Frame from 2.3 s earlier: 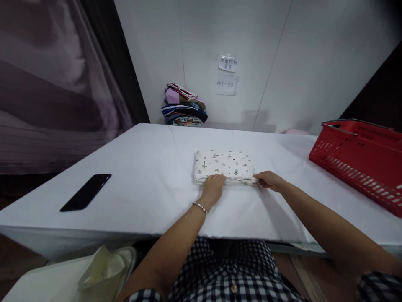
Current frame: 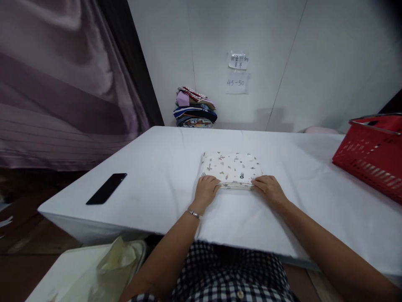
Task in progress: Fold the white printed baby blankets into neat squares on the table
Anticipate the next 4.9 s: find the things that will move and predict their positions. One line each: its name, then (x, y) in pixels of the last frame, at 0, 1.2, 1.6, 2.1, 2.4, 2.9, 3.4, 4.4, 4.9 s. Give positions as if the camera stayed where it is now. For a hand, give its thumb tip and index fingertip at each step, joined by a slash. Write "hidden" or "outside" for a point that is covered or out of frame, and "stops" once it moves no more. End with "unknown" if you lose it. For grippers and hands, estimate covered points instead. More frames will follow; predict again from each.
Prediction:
left hand: (219, 185)/(220, 183) (204, 185)/(206, 181) (205, 184)/(207, 181) (202, 185)/(207, 181) (203, 185)/(207, 181) (204, 185)/(207, 180) (204, 183)/(206, 183) (206, 182)/(208, 183) (226, 185)/(229, 180)
right hand: (254, 186)/(250, 184) (226, 184)/(223, 183) (219, 183)/(217, 183) (221, 184)/(216, 182) (220, 184)/(217, 183) (219, 183)/(216, 183) (221, 184)/(217, 184) (263, 181)/(260, 181) (258, 176)/(262, 180)

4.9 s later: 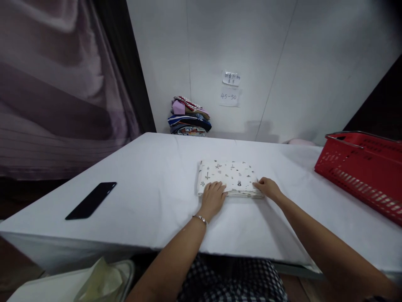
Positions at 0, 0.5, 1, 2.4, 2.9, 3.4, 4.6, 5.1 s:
left hand: (226, 193)/(228, 187) (226, 193)/(227, 187) (227, 197)/(227, 188) (198, 184)/(208, 179) (213, 202)/(214, 197) (209, 202)/(213, 201) (207, 200)/(208, 202) (212, 206)/(211, 202)
right hand: (254, 183)/(258, 187) (256, 185)/(259, 189) (250, 182)/(255, 179) (251, 197)/(251, 190) (253, 198)/(251, 190) (237, 201)/(233, 200) (243, 201)/(237, 200) (241, 203)/(237, 201)

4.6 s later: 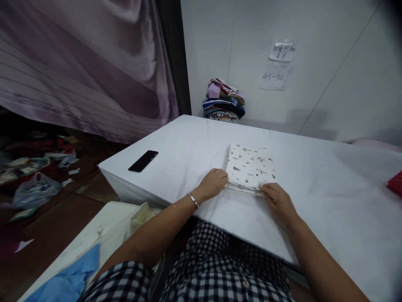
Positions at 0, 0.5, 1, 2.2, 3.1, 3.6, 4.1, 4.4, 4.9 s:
left hand: (225, 182)/(226, 184) (229, 188)/(229, 185) (229, 184)/(229, 185) (240, 187)/(238, 187) (234, 187)/(236, 187) (232, 191)/(234, 186) (232, 188)/(232, 188) (229, 181)/(227, 186) (226, 181)/(226, 181)
right hand: (263, 193)/(256, 190) (260, 194)/(255, 190) (261, 192)/(256, 189) (259, 192)/(253, 189) (258, 192)/(252, 191) (269, 197)/(262, 192) (273, 198)/(267, 193) (265, 198)/(261, 187) (272, 186)/(273, 177)

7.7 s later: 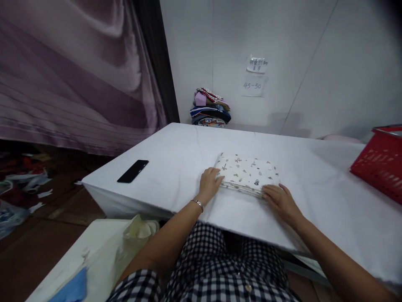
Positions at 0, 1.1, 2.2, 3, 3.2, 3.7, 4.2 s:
left hand: (223, 177)/(221, 172) (228, 182)/(227, 185) (222, 182)/(224, 184) (220, 185)/(223, 181) (232, 183)/(233, 177) (235, 190)/(235, 177) (238, 179)/(236, 177)
right hand: (265, 197)/(260, 191) (258, 191)/(254, 190) (258, 194)/(253, 190) (270, 199)/(263, 191) (254, 196)/(250, 183) (244, 193)/(243, 180) (255, 183)/(254, 177)

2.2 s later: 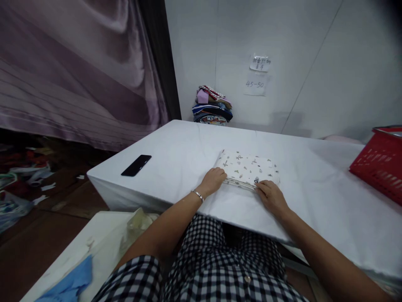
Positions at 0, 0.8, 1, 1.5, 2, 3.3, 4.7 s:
left hand: (223, 178)/(225, 179) (221, 180)/(224, 177) (233, 179)/(234, 173) (236, 185)/(236, 173) (239, 175)/(237, 173) (227, 168)/(226, 164) (225, 168)/(226, 165)
right hand: (258, 189)/(253, 186) (270, 195)/(263, 187) (254, 192)/(250, 179) (245, 189)/(244, 176) (255, 179)/(254, 173) (276, 184)/(283, 195) (275, 189)/(283, 195)

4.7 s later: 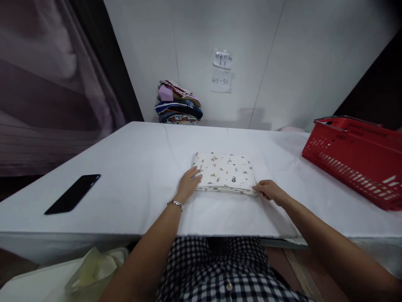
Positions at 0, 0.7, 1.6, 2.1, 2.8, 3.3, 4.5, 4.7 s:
left hand: (201, 175)/(201, 171) (201, 176)/(201, 172) (200, 176)/(201, 172) (197, 181)/(198, 175) (218, 195)/(219, 183) (216, 187)/(214, 178) (212, 186)/(211, 177) (211, 186)/(210, 177)
right hand: (252, 187)/(259, 192) (252, 187)/(257, 191) (253, 189)/(257, 193) (255, 188)/(258, 190) (233, 199)/(227, 184) (223, 200)/(219, 183) (244, 160)/(247, 163) (245, 160)/(246, 162)

